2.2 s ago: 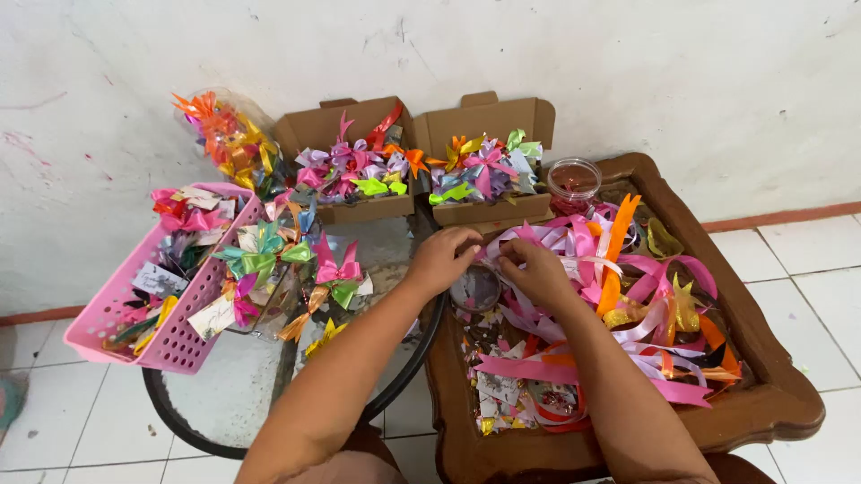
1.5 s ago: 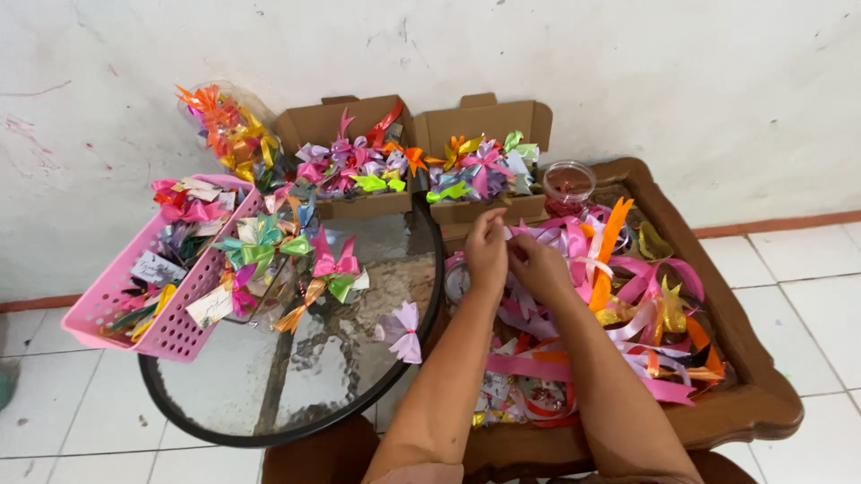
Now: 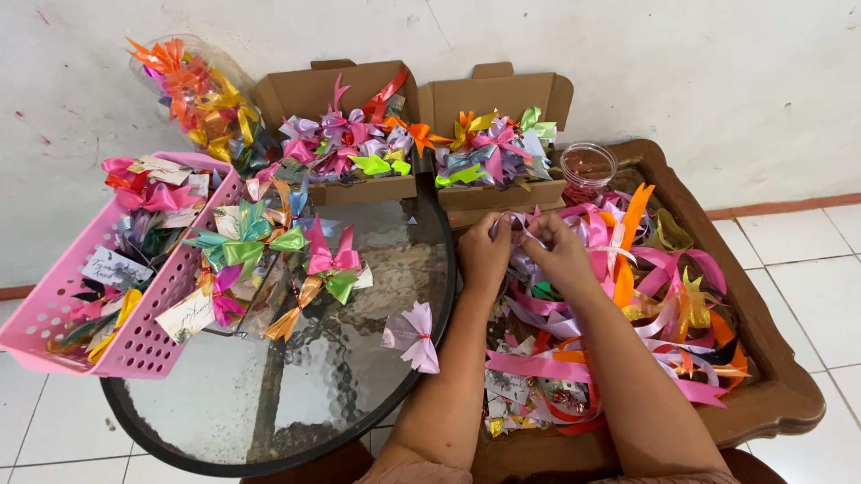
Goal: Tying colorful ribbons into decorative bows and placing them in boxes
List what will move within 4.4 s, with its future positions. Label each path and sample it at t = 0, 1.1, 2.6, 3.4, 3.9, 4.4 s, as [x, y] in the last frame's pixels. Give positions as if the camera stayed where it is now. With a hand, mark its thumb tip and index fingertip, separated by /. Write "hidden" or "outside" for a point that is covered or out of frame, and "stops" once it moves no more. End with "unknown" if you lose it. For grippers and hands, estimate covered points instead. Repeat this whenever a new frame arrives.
lavender satin ribbon: [521, 231] [547, 211] [531, 218] [560, 230] [536, 200] [526, 216]
left hand: [506, 217]/[509, 221] [517, 228]/[510, 230] [515, 221]/[520, 210] [535, 237]/[533, 270] [509, 219]/[523, 232] [512, 209]/[525, 200]
right hand: [517, 244]/[522, 234] [578, 205]/[586, 198] [525, 228]/[539, 209] [589, 215]/[590, 239] [572, 216]/[559, 218] [541, 221]/[536, 221]

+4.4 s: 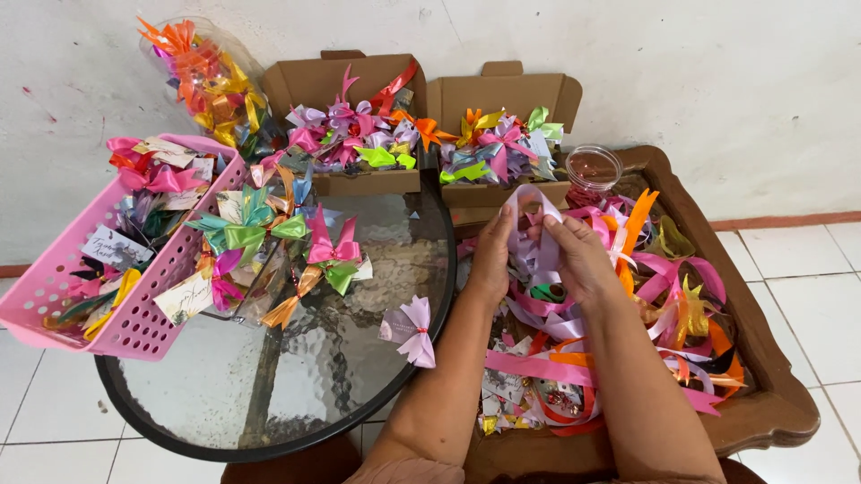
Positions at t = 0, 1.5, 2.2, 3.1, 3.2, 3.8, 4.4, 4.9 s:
lavender satin ribbon: [530, 215] [532, 216] [529, 212] [532, 212] [533, 212] [535, 213] [532, 212] [548, 197]
left hand: [516, 207]/[529, 199] [526, 217]/[525, 215] [538, 219]/[532, 216] [537, 221]/[532, 218] [537, 222]/[530, 218] [540, 221]/[533, 219] [532, 222]/[530, 221] [546, 215]/[540, 210]

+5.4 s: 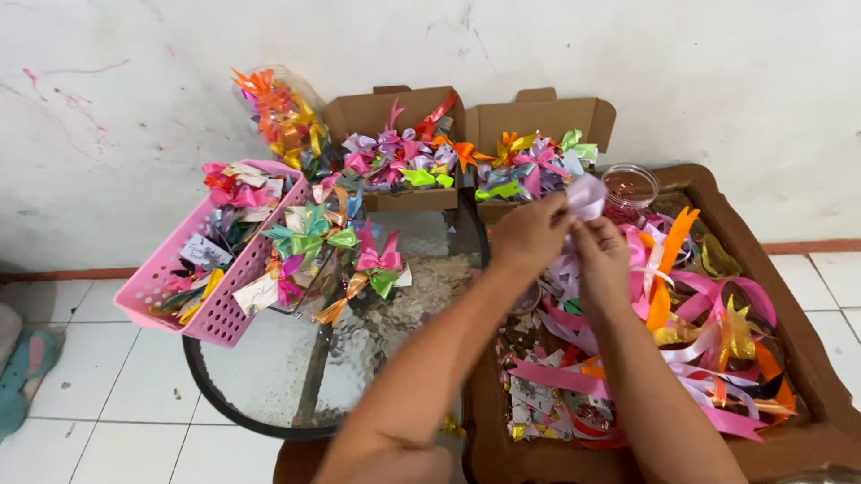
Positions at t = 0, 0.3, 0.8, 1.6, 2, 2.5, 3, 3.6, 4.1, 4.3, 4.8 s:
lavender satin ribbon: [584, 202] [483, 209] [462, 218] [464, 221] [471, 223] [470, 227] [480, 232] stops
left hand: [573, 218]/[569, 214] [484, 225]/[476, 223] [464, 228]/[458, 231] [466, 229]/[460, 232] [469, 231]/[461, 231] [473, 237]/[467, 238] [480, 247]/[473, 244] stops
right hand: [571, 220]/[575, 226] [484, 228]/[491, 228] [470, 232]/[473, 228] [478, 247]/[478, 239] [481, 247]/[482, 243] [484, 239]/[485, 237] [488, 241]/[491, 240] [491, 238]/[496, 241] [484, 245]/[490, 242] stops

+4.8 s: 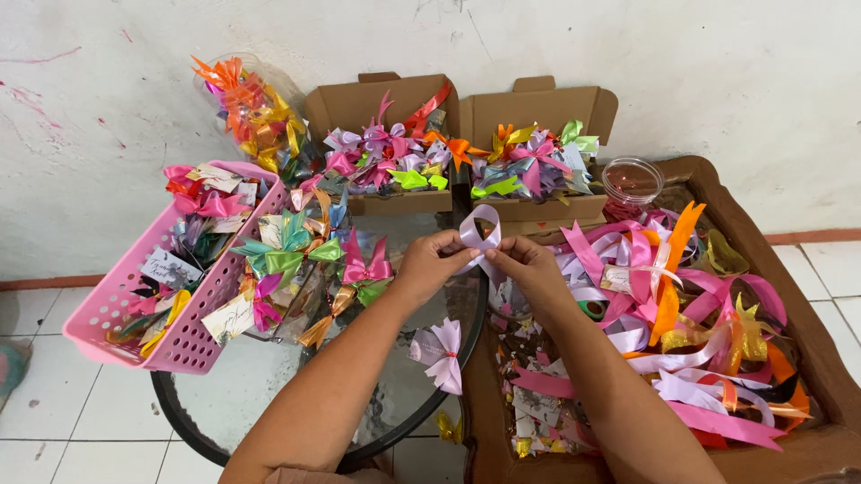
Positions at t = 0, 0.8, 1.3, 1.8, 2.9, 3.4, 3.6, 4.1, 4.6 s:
lavender satin ribbon: [480, 238] [481, 239] [482, 241] [479, 242] [476, 239] [480, 228] [492, 212] [540, 212] [531, 222]
left hand: [483, 255]/[473, 254] [481, 255]/[474, 255] [480, 255]/[473, 256] [477, 254]/[470, 254] [473, 252]/[465, 255] [485, 242]/[478, 251] [504, 229]/[499, 232] [557, 212]/[548, 210] [545, 234]/[543, 236]
right hand: [485, 254]/[491, 252] [489, 251]/[494, 252] [497, 263]/[498, 258] [547, 261]/[548, 252] [539, 278]/[536, 270] [542, 276]/[540, 268] [545, 273]/[544, 267] [551, 272]/[551, 265] [608, 239]/[613, 231]

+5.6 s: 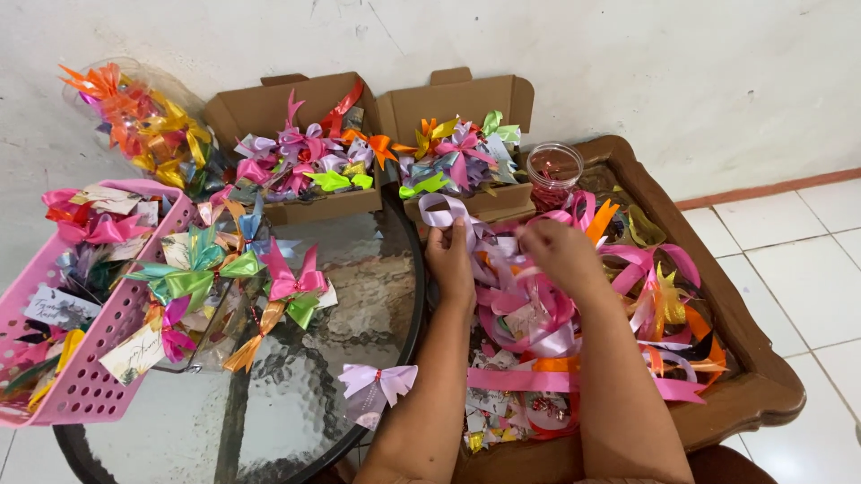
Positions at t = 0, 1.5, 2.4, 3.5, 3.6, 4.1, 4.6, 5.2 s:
lavender satin ribbon: [448, 215] [496, 218] [499, 221] [504, 223] [507, 222] [516, 228] [518, 235] [519, 239]
left hand: [460, 220]/[461, 223] [507, 229]/[505, 233] [501, 228]/[496, 228] [507, 232]/[502, 230] stops
right hand: [515, 243]/[520, 248] [510, 234]/[511, 234] [507, 233]/[511, 230] [504, 238]/[509, 238] [508, 234]/[513, 234] [523, 219]/[523, 228] [533, 215]/[534, 220] [523, 222]/[527, 221]

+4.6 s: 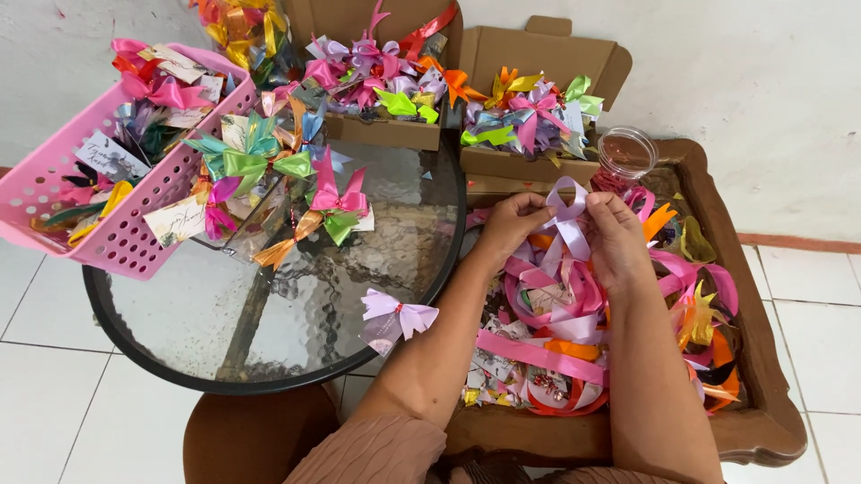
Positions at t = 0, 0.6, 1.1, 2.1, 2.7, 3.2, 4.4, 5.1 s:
lavender satin ribbon: [566, 214] [567, 218] [556, 219] [554, 217] [552, 216] [556, 217] [539, 210] [536, 209]
orange satin ribbon: [657, 223] [657, 223] [657, 223] [657, 223] [657, 223] [657, 223] [630, 256] [576, 212]
left hand: [557, 213]/[553, 208] [559, 212]/[555, 209] [557, 212]/[555, 205] [550, 211]/[549, 205] [552, 218]/[554, 208] [560, 219]/[560, 210] [539, 196]/[535, 195] [536, 197]/[533, 193]
right hand: [589, 196]/[588, 203] [579, 200]/[583, 201] [558, 210]/[560, 204] [554, 216]/[557, 215] [561, 214]/[563, 206] [566, 214]/[564, 205] [647, 220]/[653, 214] [557, 231]/[548, 218]

